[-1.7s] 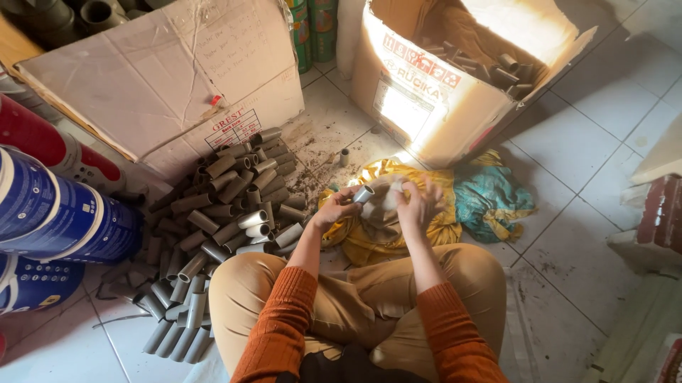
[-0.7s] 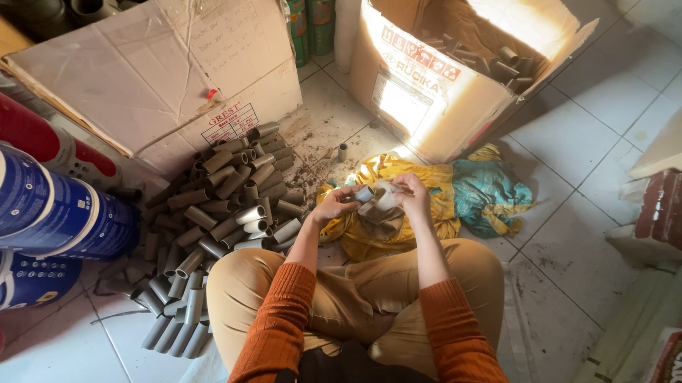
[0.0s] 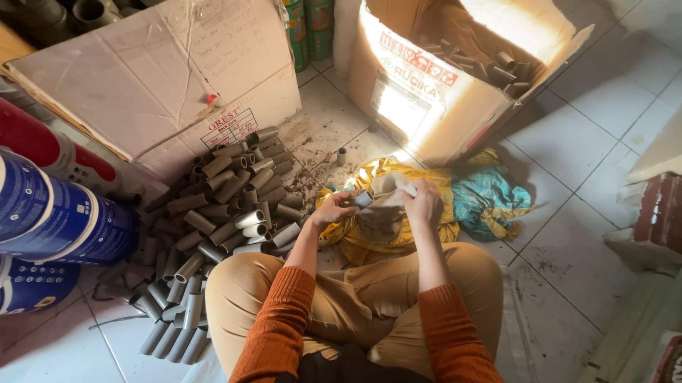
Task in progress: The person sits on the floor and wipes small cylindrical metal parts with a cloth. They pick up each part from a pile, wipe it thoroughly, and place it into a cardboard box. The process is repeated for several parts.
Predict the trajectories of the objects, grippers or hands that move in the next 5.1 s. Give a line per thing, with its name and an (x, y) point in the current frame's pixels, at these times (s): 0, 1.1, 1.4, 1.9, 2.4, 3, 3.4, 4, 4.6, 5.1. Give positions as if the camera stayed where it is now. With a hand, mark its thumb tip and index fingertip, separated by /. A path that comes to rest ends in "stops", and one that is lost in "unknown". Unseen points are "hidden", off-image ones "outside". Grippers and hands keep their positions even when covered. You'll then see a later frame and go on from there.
short gray pipe coupling: (361, 200) (345, 185) (339, 190) (327, 187) (350, 197) (354, 201) (360, 195) (361, 195) (368, 197) (370, 197)
beige-gray rag: (386, 206) (374, 204) (374, 204) (375, 209) (372, 213) (369, 206) (374, 205) (371, 214) stops
yellow and teal cloth: (442, 207) (427, 206) stops
left hand: (362, 209)/(364, 190) (347, 189)/(341, 175) (345, 190)/(335, 185) (332, 185)/(318, 184) (354, 192)/(361, 185) (355, 189)/(360, 191) (355, 186)/(352, 190) (368, 191)/(365, 191) (374, 200)/(367, 196) (377, 206)/(371, 195)
right hand: (400, 192)/(411, 187) (352, 220)/(349, 206) (356, 231)/(350, 224) (378, 198)/(371, 192) (351, 206)/(348, 202) (369, 192)/(380, 177) (375, 187)/(375, 180) (369, 194)/(373, 191) (376, 190)/(378, 192) (386, 184)/(383, 188)

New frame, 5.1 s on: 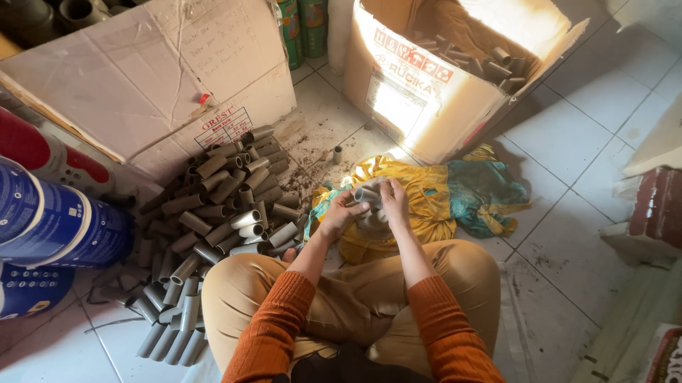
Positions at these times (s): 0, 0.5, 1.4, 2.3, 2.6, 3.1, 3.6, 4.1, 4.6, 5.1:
short gray pipe coupling: (368, 196) (361, 205) (351, 194) (369, 194) (363, 192) (425, 147) hidden hidden hidden hidden
short gray pipe coupling: hidden hidden hidden hidden hidden hidden hidden hidden (260, 166) (315, 191)
beige-gray rag: (373, 212) (363, 199) (359, 209) (375, 212) (382, 205) (392, 202) stops
left hand: (374, 204)/(368, 193) (366, 192)/(371, 204) (355, 187)/(351, 190) (368, 206)/(359, 189) (363, 202)/(353, 185) (336, 182)/(336, 178) (346, 191)/(346, 187) (267, 171)/(261, 167) (264, 172)/(249, 166) (323, 203)/(317, 194)
right hand: (383, 183)/(380, 186) (360, 194)/(364, 180) (356, 200)/(357, 190) (392, 183)/(398, 180) (397, 197)/(401, 179) (426, 150)/(438, 139) (460, 75)/(468, 50) (366, 201)/(362, 192) (314, 228)/(323, 231) (353, 193)/(356, 191)

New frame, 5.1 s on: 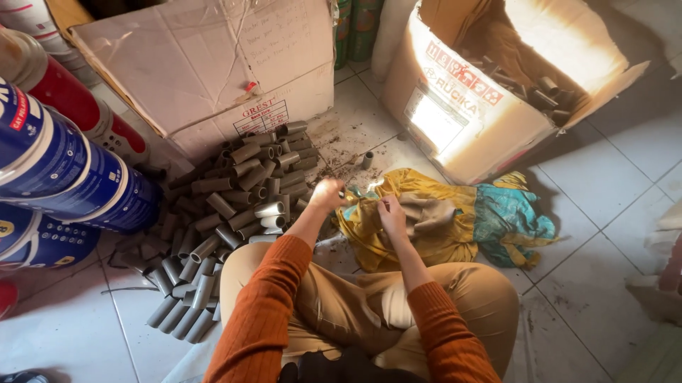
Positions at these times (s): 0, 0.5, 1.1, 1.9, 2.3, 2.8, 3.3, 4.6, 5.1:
short gray pipe coupling: (340, 193) (344, 195) (346, 192) (347, 180) (356, 195) (363, 198) (349, 184) (324, 172) (345, 194)
left hand: (346, 206)/(341, 196) (355, 189)/(344, 194) (356, 197)/(350, 191) (349, 183)/(342, 184) (363, 189)/(357, 193) (369, 211)/(368, 193) (353, 188)/(340, 176) (332, 176)/(323, 165) (346, 203)/(353, 192)
right hand: (377, 200)/(380, 199) (355, 195)/(356, 189) (366, 200)/(360, 190) (366, 205)/(364, 198) (371, 193)/(371, 182) (376, 191)/(375, 190) (378, 191)/(383, 186) (351, 224)/(353, 206) (358, 220)/(360, 210)

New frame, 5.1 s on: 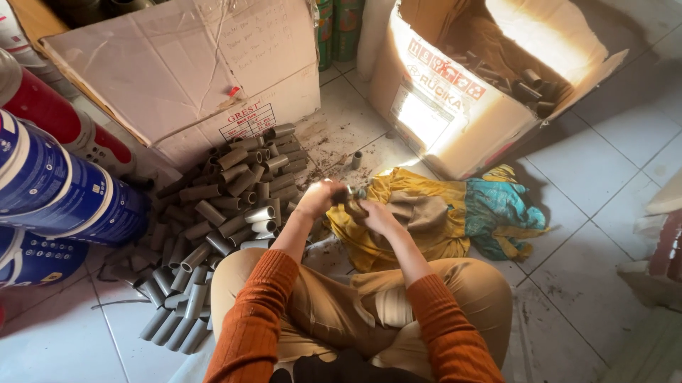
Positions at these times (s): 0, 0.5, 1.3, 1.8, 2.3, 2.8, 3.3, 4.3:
short gray pipe coupling: (338, 194) (353, 189) (359, 201) (359, 203) (328, 168) (368, 164) (402, 140) (389, 201)
beige-gray rag: (417, 214) (417, 214) (417, 214) (417, 214) (407, 212) (401, 214) (412, 212) (401, 202)
left hand: (339, 202)/(346, 191) (352, 201)/(351, 185) (366, 214)/(365, 203) (360, 193)/(361, 199) (333, 171)/(322, 176) (369, 174)/(369, 168) (401, 159)/(395, 136) (390, 196)/(395, 202)
right hand: (352, 219)/(354, 209) (367, 194)/(371, 190) (372, 187)/(367, 195) (367, 187)/(371, 177) (402, 206)/(400, 204) (420, 193)/(422, 192) (426, 185)/(423, 183) (390, 196)/(390, 187)

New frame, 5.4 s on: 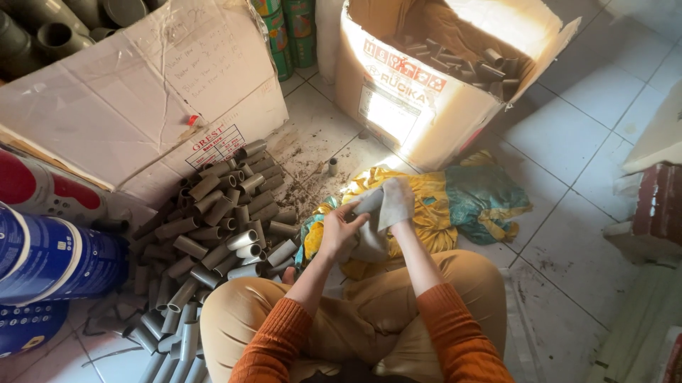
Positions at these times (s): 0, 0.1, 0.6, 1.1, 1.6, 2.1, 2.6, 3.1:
short gray pipe coupling: (368, 202) (364, 197) (368, 206) (375, 211) (376, 205) (367, 197) (381, 206) (372, 212)
left hand: (369, 216)/(361, 201) (366, 209)/(360, 199) (373, 217)/(367, 202) (380, 225)/(378, 205) (371, 210)/(368, 205) (366, 214)/(357, 195) (376, 210)/(364, 216) (383, 219)/(369, 224)
right hand: (380, 194)/(381, 194) (384, 195)/(385, 197) (381, 199)/(384, 199) (373, 207)/(379, 196) (374, 201)/(378, 194) (379, 197)/(369, 195) (416, 171)/(400, 193) (377, 196)/(382, 198)

